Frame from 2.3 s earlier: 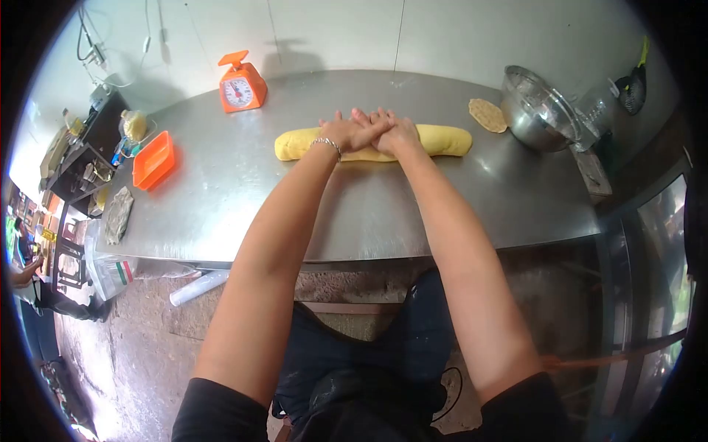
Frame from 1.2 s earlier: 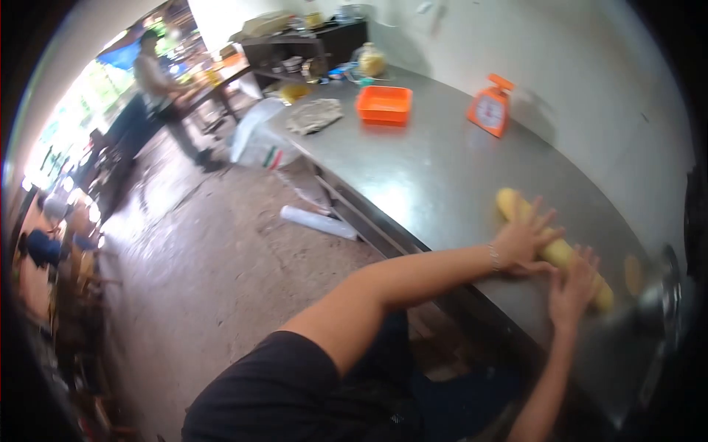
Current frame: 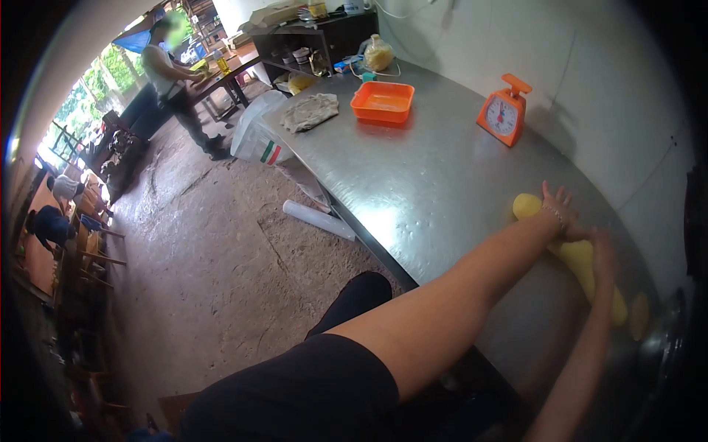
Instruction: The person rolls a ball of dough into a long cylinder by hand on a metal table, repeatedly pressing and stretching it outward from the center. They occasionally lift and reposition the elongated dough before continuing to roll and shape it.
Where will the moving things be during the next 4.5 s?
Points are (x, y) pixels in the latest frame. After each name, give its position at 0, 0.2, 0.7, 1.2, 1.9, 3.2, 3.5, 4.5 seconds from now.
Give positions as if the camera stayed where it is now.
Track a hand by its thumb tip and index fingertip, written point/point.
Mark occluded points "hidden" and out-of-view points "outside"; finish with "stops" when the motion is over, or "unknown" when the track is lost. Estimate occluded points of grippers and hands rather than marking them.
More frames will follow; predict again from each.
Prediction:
yellow dough log: (576, 252) (573, 262) (557, 298) (556, 295) (580, 259) (573, 272) (560, 287) (569, 272)
left hand: (592, 238)/(577, 211) (589, 256)/(573, 227) (544, 337)/(564, 271) (553, 369)/(582, 309) (606, 264)/(596, 225) (594, 298)/(570, 272) (564, 353)/(573, 287) (577, 246)/(557, 226)
right hand: (594, 231)/(601, 231) (590, 247)/(597, 246) (558, 330)/(588, 313) (552, 304)/(580, 277) (576, 250)/(592, 223) (574, 266)/(583, 258) (563, 295)/(581, 280) (601, 269)/(609, 267)

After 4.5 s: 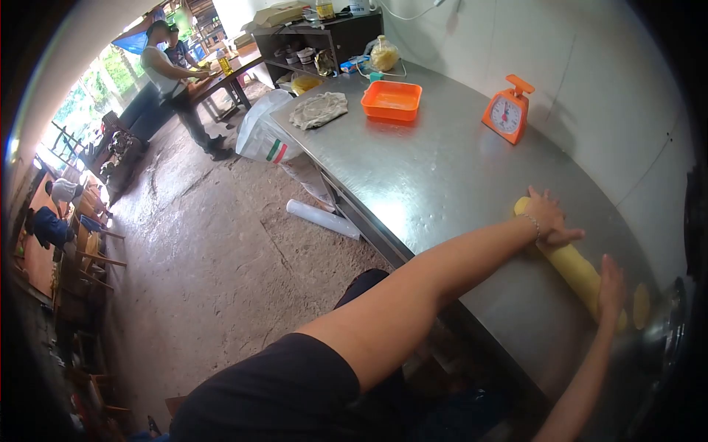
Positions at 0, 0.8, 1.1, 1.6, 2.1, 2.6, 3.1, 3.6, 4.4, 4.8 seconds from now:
yellow dough log: (573, 263) (577, 251) (576, 261) (566, 280) (550, 314) (568, 279) (582, 251) (579, 258) (557, 314) (568, 297)
left hand: (580, 236)/(560, 219) (584, 230)/(575, 199) (579, 235)/(568, 211) (559, 274)/(547, 233) (511, 352)/(533, 283) (571, 317)/(586, 259) (607, 235)/(599, 219) (606, 247)/(596, 222) (513, 394)/(556, 333) (543, 334)/(566, 279)
right hand: (603, 259)/(610, 258) (601, 243)/(609, 237) (605, 255)/(608, 255) (589, 304)/(602, 298) (539, 367)/(577, 349) (560, 270)/(588, 249) (589, 214)/(589, 209) (583, 221)/(592, 219) (520, 354)/(566, 334) (565, 325)/(597, 303)

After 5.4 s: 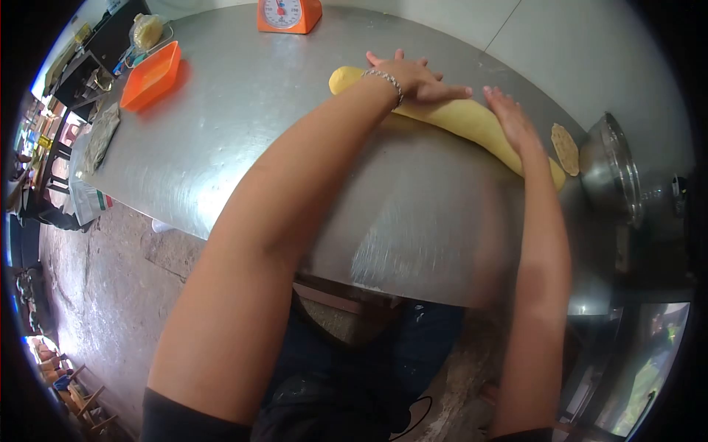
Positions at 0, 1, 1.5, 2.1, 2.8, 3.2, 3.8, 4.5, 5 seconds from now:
yellow dough log: (457, 116) (460, 174) (449, 210) (461, 129) (463, 123) (461, 147) (464, 252) (463, 138) (456, 118)
left hand: (470, 98)/(438, 72) (441, 236)/(434, 139) (471, 318)/(477, 221) (507, 143)/(472, 82) (505, 105)/(472, 72) (506, 171)/(468, 133) (422, 346)/(431, 254) (463, 115)/(427, 89) (463, 91)/(432, 59)
right hand: (482, 92)/(498, 87) (484, 201)/(518, 173) (438, 243)/(480, 192) (455, 101)/(479, 81) (453, 85)/(469, 73) (460, 125)/(465, 120) (455, 333)/(512, 269) (508, 128)/(527, 117) (496, 89)/(516, 84)

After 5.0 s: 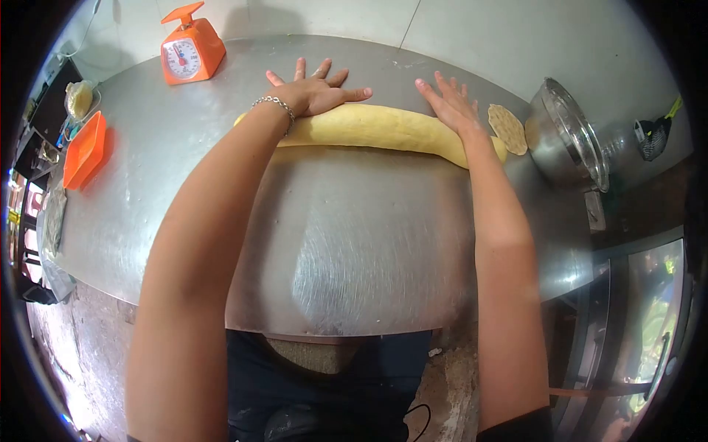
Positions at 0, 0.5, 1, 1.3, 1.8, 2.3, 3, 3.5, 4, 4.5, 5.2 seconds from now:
yellow dough log: (376, 127) (382, 152) (384, 256) (379, 274) (375, 157) (376, 134) (379, 185) (380, 272) (379, 156) (375, 131) (381, 234)
left hand: (372, 98)/(340, 72) (371, 142)/(334, 112) (353, 321)/(326, 228) (404, 377)/(398, 296) (437, 178)/(402, 110) (431, 106)/(395, 82) (427, 248)/(396, 155) (362, 353)/(351, 274) (382, 138)/(345, 112) unknown
right hand: (414, 85)/(439, 73) (433, 131)/(444, 121) (435, 298)/(479, 254) (387, 334)/(431, 269) (381, 119)/(409, 84) (372, 84)/(395, 75) (379, 185)/(404, 150) (384, 338)/(425, 269) (391, 137)/(414, 126) (387, 97)/(407, 87) (387, 280)/(445, 213)

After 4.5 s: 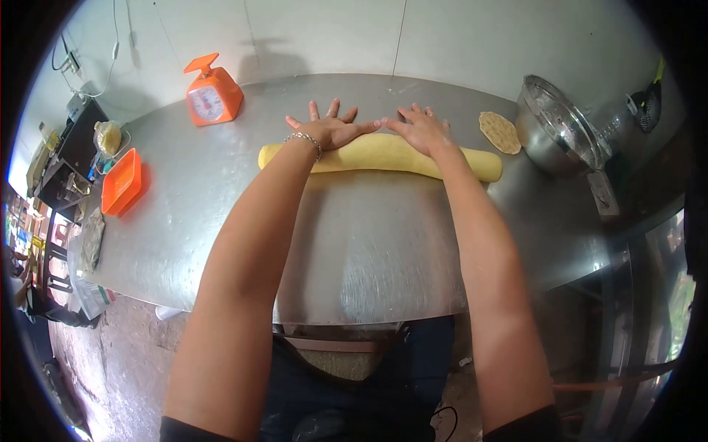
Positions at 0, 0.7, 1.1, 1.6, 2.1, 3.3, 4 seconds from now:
yellow dough log: (378, 152) (383, 231) (380, 261) (375, 171) (374, 151) (394, 242) (386, 152)
right hand: (383, 122)/(402, 110) (393, 270)/(436, 209) (356, 330)/(388, 254) (352, 143)/(377, 105) (348, 110)/(378, 91) (438, 271)/(470, 218) (404, 123)/(432, 108)

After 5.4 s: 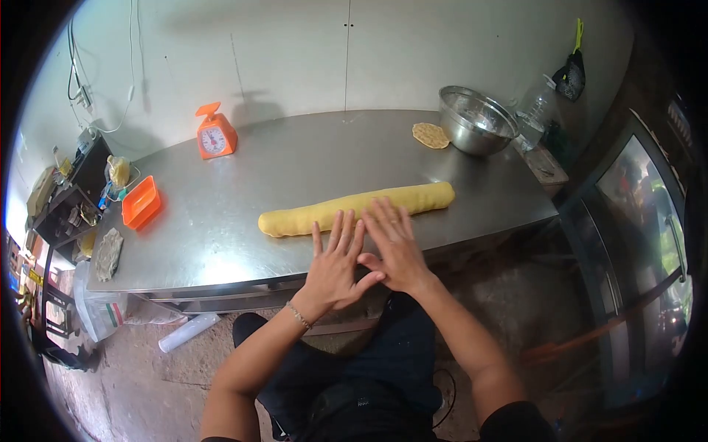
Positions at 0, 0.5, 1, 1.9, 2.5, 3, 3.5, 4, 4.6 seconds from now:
yellow dough log: (357, 208) (349, 179) (346, 169) (356, 201) (353, 189) (346, 170) (348, 174) (357, 207) (353, 189)
left hand: (382, 274)/(357, 219) (362, 174)/(340, 155) (355, 139)/(337, 134) (376, 251)/(352, 199) (339, 202)/(322, 173) (335, 154)/(316, 147) (333, 165)/(313, 159) (342, 249)/(324, 202) (365, 200)/(337, 162)
right hand: (357, 254)/(371, 207) (328, 166)/(341, 153) (321, 144)/(338, 133) (345, 230)/(361, 194) (369, 189)/(382, 165) (353, 143)/(367, 138) (359, 153)/(371, 148) (383, 228)/(403, 193) (329, 194)/(343, 160)

